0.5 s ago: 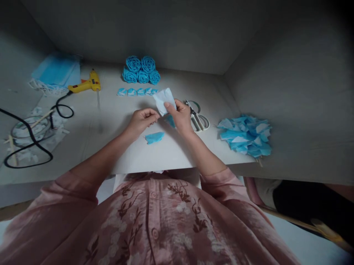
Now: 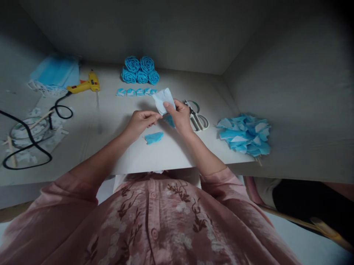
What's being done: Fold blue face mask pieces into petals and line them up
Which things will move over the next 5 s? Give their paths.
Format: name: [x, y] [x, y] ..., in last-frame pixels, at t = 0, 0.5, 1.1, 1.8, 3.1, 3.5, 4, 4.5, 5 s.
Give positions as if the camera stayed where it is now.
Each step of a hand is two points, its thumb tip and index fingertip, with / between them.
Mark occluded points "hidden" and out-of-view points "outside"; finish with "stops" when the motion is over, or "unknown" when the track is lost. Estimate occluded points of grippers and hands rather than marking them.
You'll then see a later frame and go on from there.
blue and white face mask piece: [164, 102] [161, 103] [162, 103] [163, 103] [160, 103] [163, 102] [161, 104] [161, 104] [157, 109]
left hand: [160, 116]/[160, 118] [160, 117]/[155, 118] [158, 116]/[154, 117] [156, 112]/[157, 118] [158, 114]/[155, 119] [157, 107]/[154, 118] [159, 117]/[155, 119] [159, 117]/[156, 120] [152, 103]/[151, 108]
right hand: [164, 100]/[166, 109] [161, 102]/[165, 111] [162, 104]/[163, 107] [162, 101]/[164, 109] [160, 102]/[166, 113] [163, 100]/[165, 110] [160, 103]/[163, 113] [162, 101]/[165, 111] [156, 109]/[157, 105]

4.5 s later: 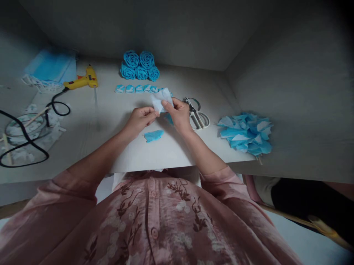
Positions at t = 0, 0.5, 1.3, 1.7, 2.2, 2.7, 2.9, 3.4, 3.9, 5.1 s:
blue and white face mask piece: [161, 101] [157, 107] [158, 115] [155, 108] [153, 108] [149, 102] [150, 105] [150, 104] [161, 110] [155, 111]
left hand: [159, 114]/[156, 118] [152, 100]/[151, 105] [159, 114]/[153, 119] [153, 108]/[150, 112] [154, 105]/[150, 110] [150, 102]/[147, 104] [152, 104]/[150, 106] [152, 103]/[149, 106] [159, 111]/[155, 117] [152, 103]/[149, 109]
right hand: [162, 98]/[165, 109] [156, 106]/[157, 102] [159, 101]/[161, 109] [161, 100]/[155, 99] [155, 110]/[154, 97] [162, 101]/[158, 93] [155, 109]/[154, 97] [164, 98]/[160, 93] [161, 101]/[163, 107] [158, 103]/[161, 111]

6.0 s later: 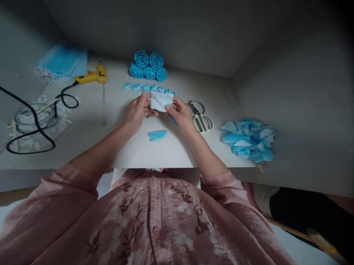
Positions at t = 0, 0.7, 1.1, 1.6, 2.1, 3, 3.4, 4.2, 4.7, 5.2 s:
left hand: [148, 85]/[155, 96] [158, 103]/[157, 100] [158, 104]/[158, 100] [160, 102]/[159, 104] [163, 102]/[160, 105] [162, 106]/[158, 108] [157, 96]/[156, 95] [157, 98]/[157, 102] [159, 105]/[156, 107] [160, 103]/[157, 108]
right hand: [164, 105]/[164, 99] [170, 102]/[167, 93] [165, 109]/[163, 103] [164, 106]/[165, 108] [167, 102]/[168, 107] [166, 106]/[165, 93] [168, 102]/[169, 88] [165, 106]/[167, 89] [165, 113]/[156, 108] [159, 113]/[158, 116]

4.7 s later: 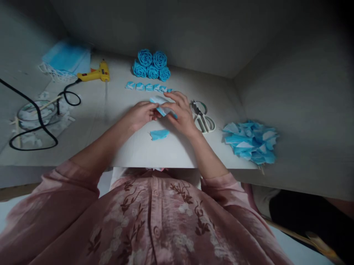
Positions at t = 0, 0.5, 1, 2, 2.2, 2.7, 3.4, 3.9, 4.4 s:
blue and white face mask piece: [159, 105] [160, 103] [160, 102] [162, 103] [163, 105] [164, 102] [166, 110] [165, 113] [163, 113]
left hand: [162, 104]/[159, 106] [163, 102]/[159, 107] [162, 109]/[162, 107] [163, 109]/[160, 91] [162, 101]/[156, 87] [163, 106]/[159, 113] [165, 109]/[162, 113] stops
right hand: [167, 112]/[159, 107] [162, 113]/[160, 115] [161, 111]/[160, 113] [164, 108]/[164, 96] [163, 110]/[163, 96] [165, 105]/[166, 92] [164, 106]/[165, 95] [164, 106]/[167, 107] [168, 110]/[165, 109]

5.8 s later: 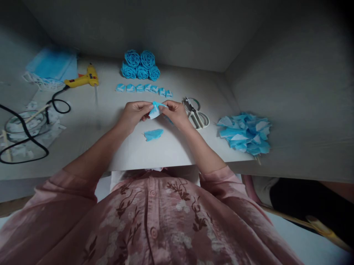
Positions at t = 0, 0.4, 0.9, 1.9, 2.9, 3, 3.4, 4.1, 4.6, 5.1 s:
blue and white face mask piece: [156, 110] [155, 110] [154, 110] [158, 110] [146, 97] [149, 99] [151, 103] [159, 114] [155, 109] [158, 108]
left hand: [156, 106]/[154, 110] [157, 107]/[153, 109] [156, 108]/[151, 109] [155, 109]/[153, 111] [146, 100]/[142, 105] [148, 102]/[144, 107] [150, 105]/[147, 109] [158, 115]/[155, 117] [154, 110]/[150, 113] [156, 108]/[153, 112]
right hand: [156, 104]/[161, 111] [155, 105]/[160, 112] [153, 108]/[157, 112] [154, 109]/[165, 113] [159, 101]/[159, 100] [157, 103]/[156, 96] [153, 113]/[151, 104] [154, 107]/[154, 97] [159, 103]/[155, 95] [155, 107]/[155, 97]

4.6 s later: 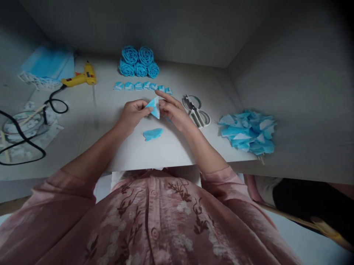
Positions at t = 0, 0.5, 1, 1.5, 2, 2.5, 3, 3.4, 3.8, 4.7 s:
blue and white face mask piece: [154, 107] [157, 107] [152, 104] [154, 105] [157, 110] [158, 111] [156, 108] [158, 110] [157, 110] [157, 114]
right hand: [158, 101]/[153, 93] [154, 106]/[154, 95] [179, 86]/[176, 78] [169, 111]/[160, 98] [153, 107]/[153, 93] [157, 105]/[156, 93] [164, 98]/[163, 88] [155, 110]/[156, 95] [157, 107]/[156, 97] [160, 109]/[153, 107]

